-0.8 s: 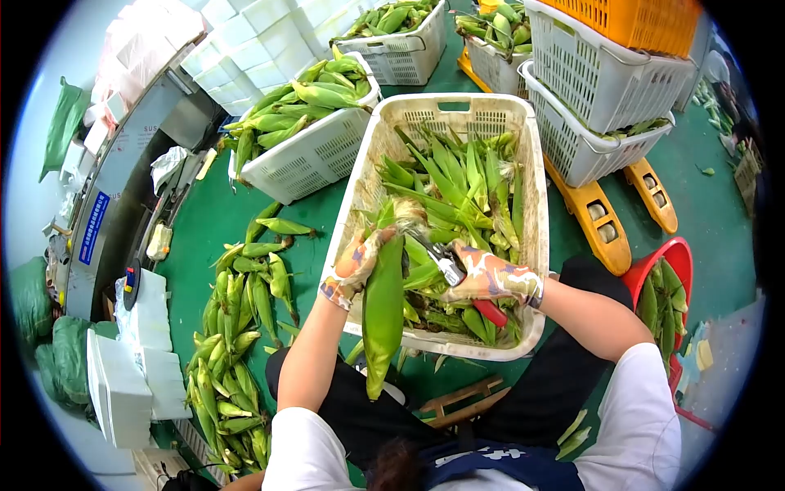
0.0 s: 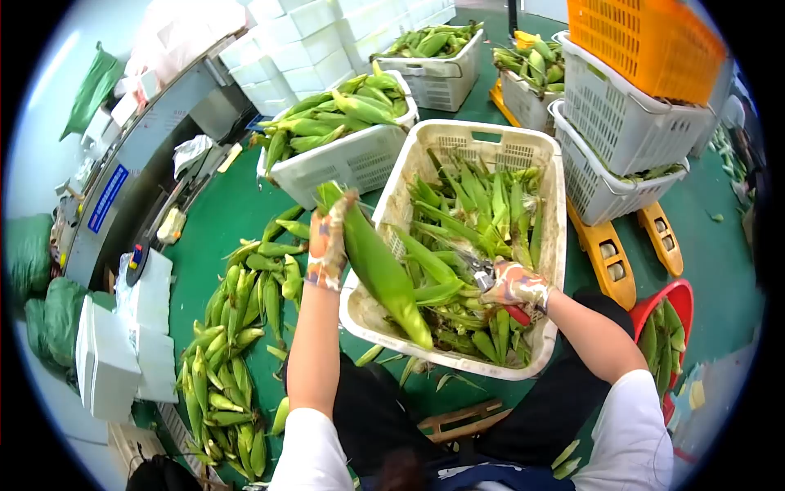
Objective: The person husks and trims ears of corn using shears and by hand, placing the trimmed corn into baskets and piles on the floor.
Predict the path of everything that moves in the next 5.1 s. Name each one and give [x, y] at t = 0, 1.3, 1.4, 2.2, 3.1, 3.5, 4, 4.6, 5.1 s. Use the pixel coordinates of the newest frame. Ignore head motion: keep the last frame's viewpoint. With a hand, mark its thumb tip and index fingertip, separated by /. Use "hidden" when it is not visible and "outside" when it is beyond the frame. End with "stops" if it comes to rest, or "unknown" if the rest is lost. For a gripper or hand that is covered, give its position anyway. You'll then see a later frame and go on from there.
large green ear of corn: [378, 268] [394, 215] [395, 214] [381, 235] [392, 231] [263, 309] [301, 482] [267, 464] hidden
red-handled pruning shears: [491, 285] [455, 266] [450, 264] [507, 281] [482, 240] [494, 237] [504, 263] [514, 276] [395, 300]
green ear of corn with brown silk: [231, 419] [231, 419] [231, 419] [231, 419] [231, 419] [231, 419] [231, 419] [222, 415] [213, 355]
left hand: [349, 198]/[357, 201] [322, 206]/[332, 200] [321, 205]/[331, 198] [308, 197]/[323, 201] [313, 212]/[328, 218] [183, 302]/[191, 296] [251, 457]/[253, 461] [236, 409]/[245, 413] [217, 384]/[217, 379]
right hand: [480, 301]/[490, 280] [441, 276]/[439, 272] [439, 275]/[434, 271] [499, 300]/[509, 277] [487, 238]/[506, 222] [493, 251]/[505, 224] [496, 274]/[504, 243] [499, 286]/[511, 256] [387, 326]/[392, 281]

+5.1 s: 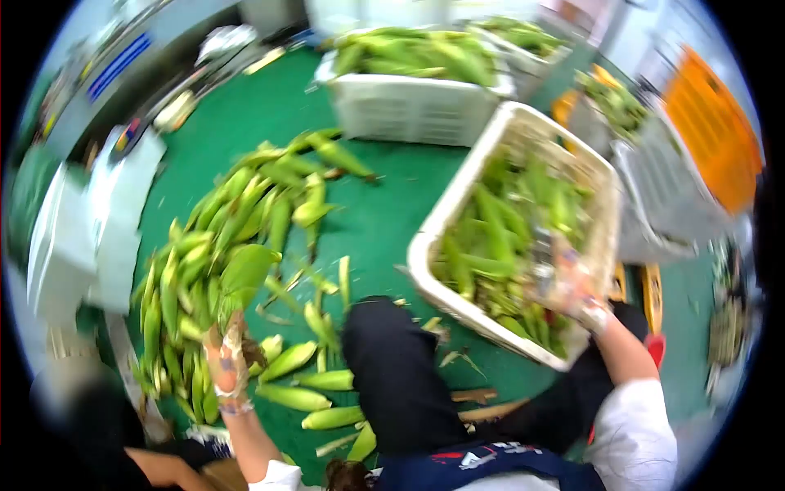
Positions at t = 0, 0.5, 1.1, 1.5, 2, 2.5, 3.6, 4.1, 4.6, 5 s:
red-handled pruning shears: [543, 264] [625, 230] [620, 220] [601, 227] [599, 217] [618, 240] [634, 223] [642, 226] [635, 232] [637, 236]
green ear of corn with brown silk: [243, 280] [632, 229] [594, 262] [572, 274] [557, 275] [580, 242] [613, 233] [616, 235] [605, 239] [618, 248]
left hand: [236, 325]/[232, 316] [621, 201]/[610, 173] [601, 239]/[600, 219] [569, 246]/[571, 230] [565, 223]/[565, 219] [578, 201]/[580, 204] [594, 211]/[591, 209] [597, 196]/[597, 198] [595, 205]/[589, 196] [608, 227]/[610, 211]
right hand: [526, 288]/[541, 243] [609, 232]/[622, 206] [620, 231]/[626, 221] [597, 241]/[609, 230] [595, 230]/[601, 221] [618, 230]/[619, 230] [622, 218]/[638, 216] [640, 217]/[633, 215] [624, 227]/[627, 222] [625, 237]/[629, 230]

